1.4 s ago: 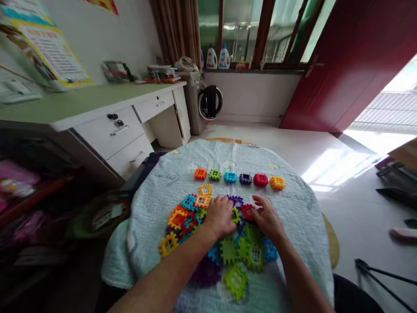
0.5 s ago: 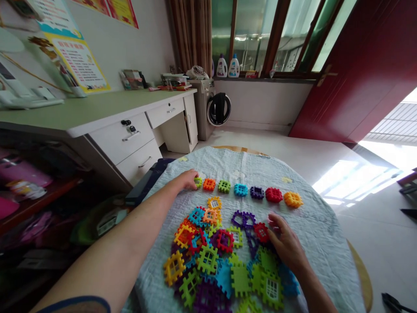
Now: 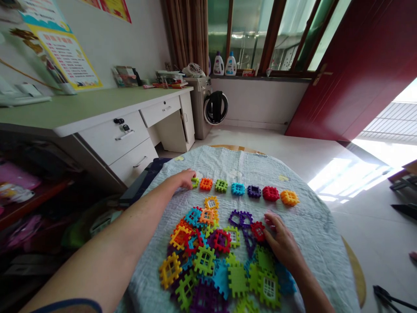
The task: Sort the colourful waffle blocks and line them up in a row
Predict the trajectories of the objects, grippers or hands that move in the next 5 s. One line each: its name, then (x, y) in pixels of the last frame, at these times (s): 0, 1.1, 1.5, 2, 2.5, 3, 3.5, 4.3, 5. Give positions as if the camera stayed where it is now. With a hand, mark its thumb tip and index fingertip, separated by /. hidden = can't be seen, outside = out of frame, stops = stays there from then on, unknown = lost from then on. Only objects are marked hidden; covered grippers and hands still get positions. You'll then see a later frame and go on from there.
small red waffle block: (259, 231) (259, 231) (260, 232) (266, 227) (266, 227) (266, 228) (267, 226) (275, 193) (272, 193)
small red waffle block: (221, 241) (221, 241) (221, 241) (221, 241) (221, 241) (233, 231) (267, 223) (275, 192) (272, 191)
left hand: (188, 188)/(194, 180) (178, 213)/(180, 206) stops
right hand: (266, 229)/(263, 217) (270, 224)/(267, 220) (266, 226)/(264, 221) (265, 227)/(261, 224) (246, 235)/(246, 219) (235, 240)/(231, 221) (265, 230)/(265, 217) (276, 201)/(272, 187) (276, 198)/(274, 180)

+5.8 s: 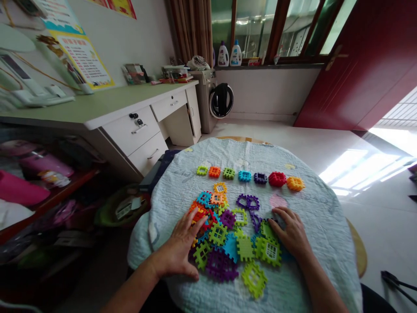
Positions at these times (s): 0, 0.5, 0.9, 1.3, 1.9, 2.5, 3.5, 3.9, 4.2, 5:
small red waffle block: (212, 215) (215, 212) (216, 207) (219, 202) (218, 207) (217, 211) stops
small orange waffle block: (218, 198) (218, 198) (218, 198) (222, 187) (229, 197) (229, 199) (229, 199) (228, 198) (234, 195) (241, 199)
large lime window block: (254, 279) (254, 279) (253, 285) (254, 291) (266, 294) stops
large purple window block: (218, 263) (231, 265) (230, 266) (237, 268) (248, 271) stops
large solid purple block: hidden hidden hidden (217, 240) (218, 258) stops
left hand: (195, 280)/(204, 219) (213, 252)/(211, 216) (218, 226)/(214, 210) (216, 192)/(220, 190) (228, 198)/(231, 194) (213, 211)/(217, 206) (202, 204)/(208, 204) (197, 200)/(201, 198) stops
right hand: (271, 220)/(271, 213) (272, 220)/(272, 213) (234, 260)/(230, 222) (227, 251)/(219, 223) (261, 216)/(256, 212) (277, 210)/(274, 204) (263, 222)/(253, 218) (231, 203)/(227, 196) (236, 200)/(233, 187) (242, 205)/(240, 192)

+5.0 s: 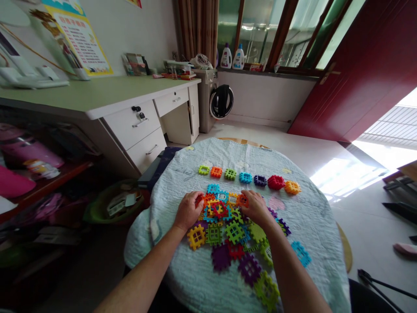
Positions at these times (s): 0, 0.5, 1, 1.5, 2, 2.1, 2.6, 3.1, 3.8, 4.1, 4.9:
small red waffle block: (220, 210) (220, 210) (220, 210) (220, 210) (231, 203) (244, 199) (255, 204) (273, 182) (275, 180) (274, 179) (278, 180)
small orange waffle block: (242, 200) (235, 185) (215, 170) stops
right hand: (244, 206)/(241, 194) (233, 189)/(231, 177) (214, 174)/(215, 170) (219, 194)/(217, 185) (229, 209)/(227, 193) (241, 206)/(239, 191) (254, 209)/(251, 197) (273, 190)/(269, 176) (280, 186)/(273, 173) (278, 186)/(272, 171) (286, 207)/(284, 204)

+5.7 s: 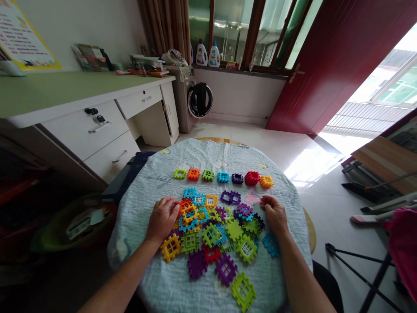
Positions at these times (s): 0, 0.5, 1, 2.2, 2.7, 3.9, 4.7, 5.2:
small dark purple waffle block: (235, 197) (233, 196) (242, 194) (226, 190) (241, 197) (241, 177) stops
small dark purple waffle block: (226, 197) (226, 196) (238, 193) (225, 190) (240, 196) (240, 176) stops
right hand: (265, 206)/(262, 199) (232, 203)/(229, 189) (241, 199)/(240, 189) (226, 195)/(226, 185) (240, 202)/(239, 192) (242, 183)/(238, 173) (239, 182)/(233, 175) (256, 199)/(255, 194)

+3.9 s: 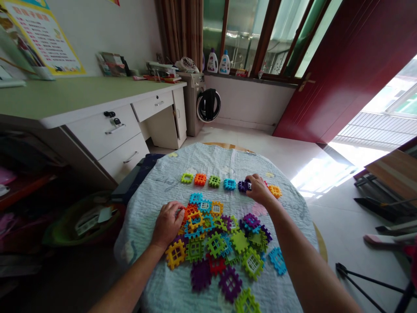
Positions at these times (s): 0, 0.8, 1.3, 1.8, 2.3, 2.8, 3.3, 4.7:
right hand: (248, 192)/(245, 181) (245, 190)/(240, 183) (264, 210)/(262, 205) (263, 233)/(262, 219) (259, 225)/(260, 213) (250, 266)/(248, 236) (249, 227)/(249, 220) (249, 223)/(251, 212)

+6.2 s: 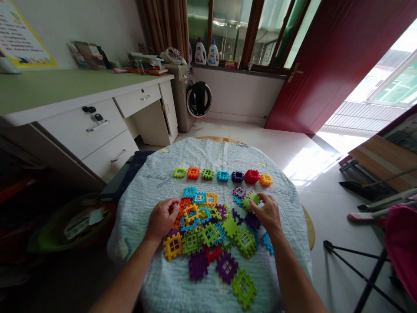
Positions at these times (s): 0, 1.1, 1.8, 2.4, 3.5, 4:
small green waffle block: (252, 199) (248, 203) (249, 203) (219, 175) (207, 171) (207, 172)
right hand: (251, 201)/(255, 196) (245, 207)/(250, 197) (245, 208)/(250, 199) (216, 181)/(219, 172) (207, 179)/(208, 171) (208, 180)/(207, 171)

